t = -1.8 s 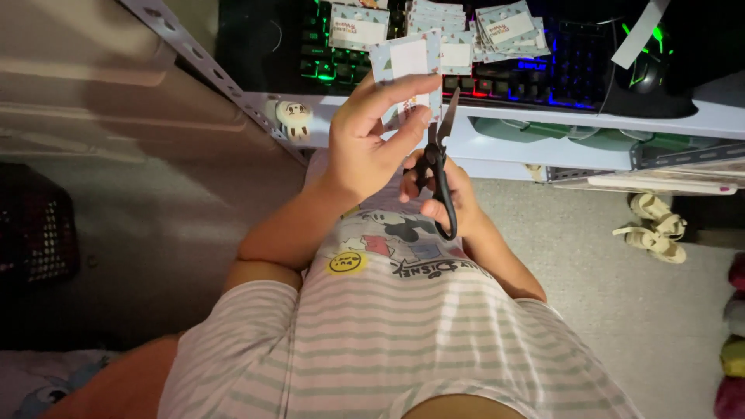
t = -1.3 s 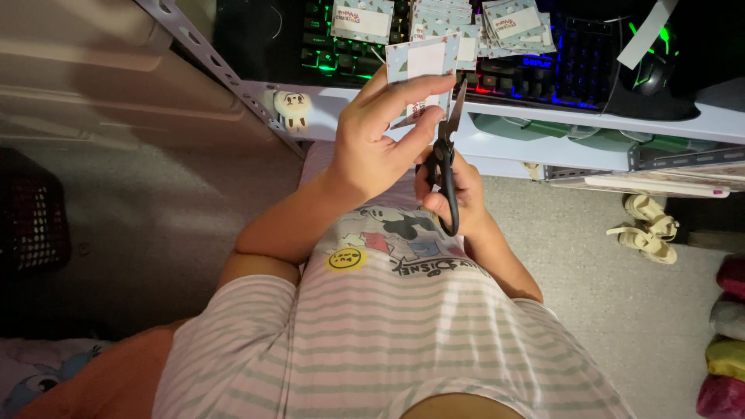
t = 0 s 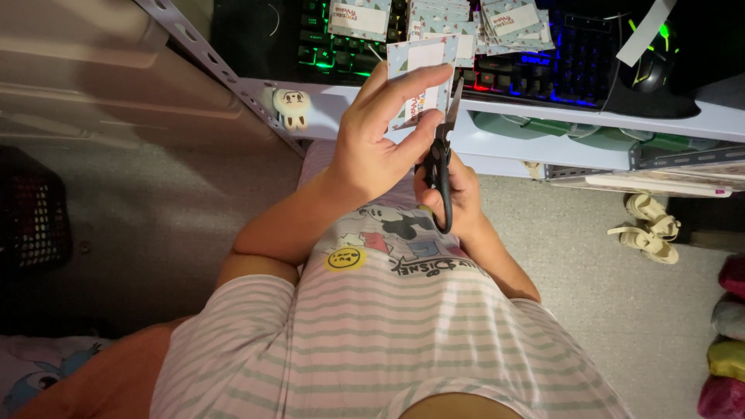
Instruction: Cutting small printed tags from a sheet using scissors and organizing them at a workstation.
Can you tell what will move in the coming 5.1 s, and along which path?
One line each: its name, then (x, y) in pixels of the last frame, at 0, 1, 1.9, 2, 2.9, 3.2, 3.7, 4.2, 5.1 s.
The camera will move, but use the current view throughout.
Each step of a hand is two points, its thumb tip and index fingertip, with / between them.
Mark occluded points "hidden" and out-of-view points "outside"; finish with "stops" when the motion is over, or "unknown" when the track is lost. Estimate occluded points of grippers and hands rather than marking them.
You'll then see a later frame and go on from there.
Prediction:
light blue Merry Christmas tag: (420, 81) (422, 82) (425, 89) (425, 89) (420, 88) (418, 89) (425, 95) (427, 95) (427, 101)
left hand: (433, 107)/(440, 72) (433, 106)/(443, 75) (434, 113)/(446, 79) (435, 113)/(447, 79) (431, 112)/(441, 78) (430, 111)/(439, 79) (435, 117)/(445, 85) (437, 116)/(446, 85) (438, 122)/(445, 93)
right hand: (427, 196)/(417, 165) (430, 198)/(417, 158) (430, 200)/(420, 154) (429, 200)/(420, 152) (426, 193)/(418, 156) (425, 193)/(417, 159) (432, 193)/(419, 147) (430, 189)/(419, 152) (433, 190)/(419, 143)

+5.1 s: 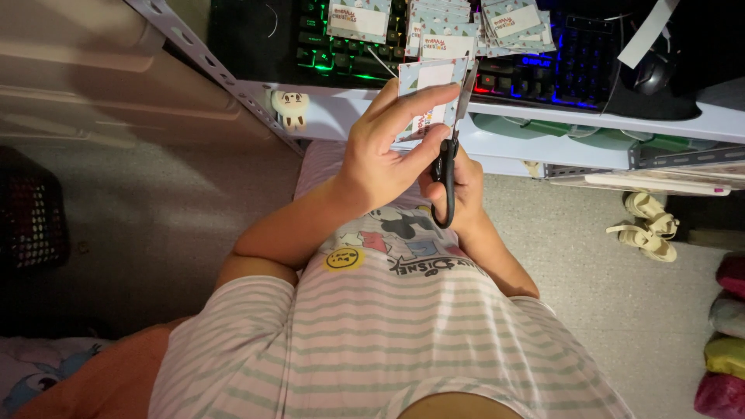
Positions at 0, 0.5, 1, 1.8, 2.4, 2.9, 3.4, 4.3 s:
black-handled scissors: (451, 142) (454, 141) (446, 138) (449, 134) (447, 131) (446, 130) (522, 93) (442, 142)
light blue Merry Christmas tag: (430, 100) (431, 101) (418, 106) (421, 113) (418, 113) (417, 113) (421, 128) (410, 82)
left hand: (441, 121)/(449, 91) (442, 124)/(452, 95) (440, 116)/(443, 81) (437, 114)/(443, 84) (434, 114)/(439, 85) (434, 115)/(439, 83) (431, 144)/(427, 50) (442, 97)/(434, 114)
right hand: (435, 190)/(421, 142) (436, 188)/(423, 146) (427, 190)/(421, 165) (426, 185)/(418, 138) (424, 183)/(414, 145) (423, 181)/(415, 148) (455, 135)/(481, 101) (412, 191)/(413, 144)

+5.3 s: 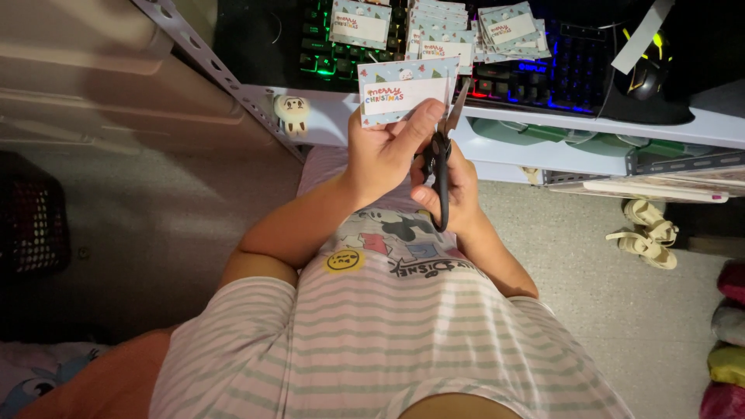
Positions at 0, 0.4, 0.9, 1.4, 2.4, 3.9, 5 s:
black-handled scissors: (440, 143) (440, 144) (440, 144) (438, 145) (439, 143) (523, 92) (442, 149)
light blue Merry Christmas tag: (405, 91) (406, 94) (405, 95) (405, 96) (405, 96) (439, 95) (420, 80)
left hand: (439, 105)/(435, 113) (440, 105)/(437, 97) (437, 107)/(433, 107) (437, 105)/(431, 123) (434, 109)/(430, 127) (431, 124)/(403, 49) (435, 112)/(434, 80)
right hand: (410, 192)/(414, 153) (416, 197)/(412, 154) (420, 205)/(411, 156) (420, 202)/(411, 161) (420, 199)/(414, 159) (449, 128)/(479, 98) (431, 206)/(416, 152)

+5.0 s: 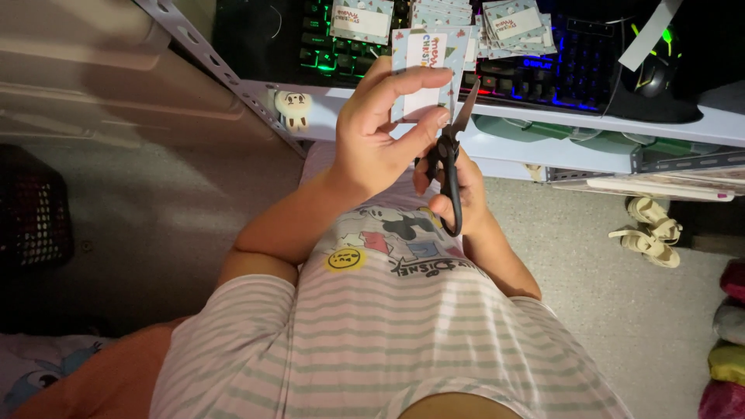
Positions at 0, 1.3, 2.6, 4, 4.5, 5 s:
light blue Merry Christmas tag: (425, 76) (427, 84) (426, 88) (427, 92) (424, 97) (423, 98)
left hand: (440, 109)/(440, 76) (441, 113)/(441, 82) (439, 116)/(440, 87) stops

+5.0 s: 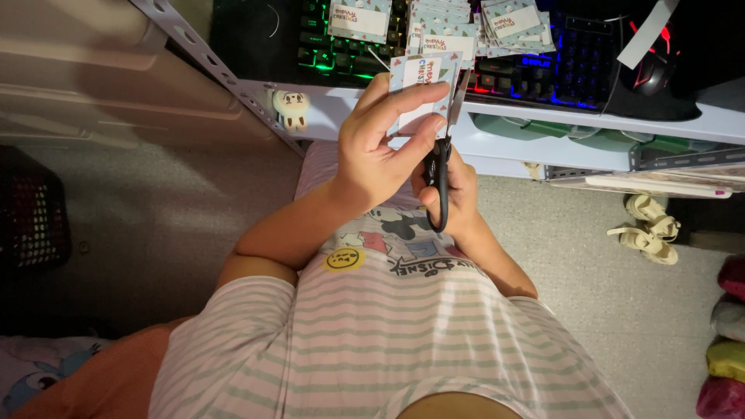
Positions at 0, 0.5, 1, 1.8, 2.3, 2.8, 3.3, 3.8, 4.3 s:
black-handled scissors: (442, 149) (441, 148) (448, 138) (447, 133) (447, 131) (450, 128) (452, 127) (451, 124) (460, 116)
light blue Merry Christmas tag: (421, 95) (421, 97) (421, 102) (416, 105) (416, 107) (420, 109) (422, 110) (420, 110) (397, 82)
left hand: (437, 114)/(439, 87) (438, 115)/(438, 86) (436, 119)/(438, 85) (435, 121)/(436, 81) (434, 123)/(434, 84) (436, 127)/(440, 87) (437, 129)/(441, 91) (438, 130)/(441, 91) (412, 109)/(412, 65)
right hand: (427, 196)/(414, 150) (425, 193)/(414, 156) (427, 192)/(416, 151) (425, 190)/(416, 147) (425, 186)/(415, 152) (430, 187)/(415, 147) (430, 184)/(413, 149) (428, 182)/(416, 155) (430, 164)/(442, 131)

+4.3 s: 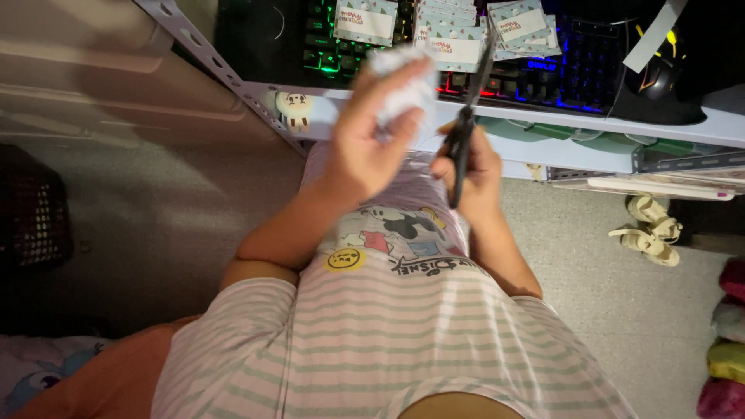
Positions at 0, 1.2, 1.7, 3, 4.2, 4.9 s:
black-handled scissors: (466, 119) outside hidden outside outside hidden
light blue Merry Christmas tag: (403, 85) (333, 137) (341, 86) (469, 51) hidden hidden
stack of light blue Christmas tags: (448, 36) (448, 36) (448, 36) (471, 37) (454, 123) (473, 171)
left hand: (417, 112)/(418, 69) (325, 136)/(322, 130) (337, 90)/(323, 67) (443, 43)/outside (447, 127)/(496, 59) (463, 186)/(537, 130)
right hand: (435, 166)/(447, 133) (337, 37)/(340, 7) (355, 84)/(354, 56) (459, 62)/(481, 42) (431, 136)/(419, 118) (463, 152)/(459, 143)

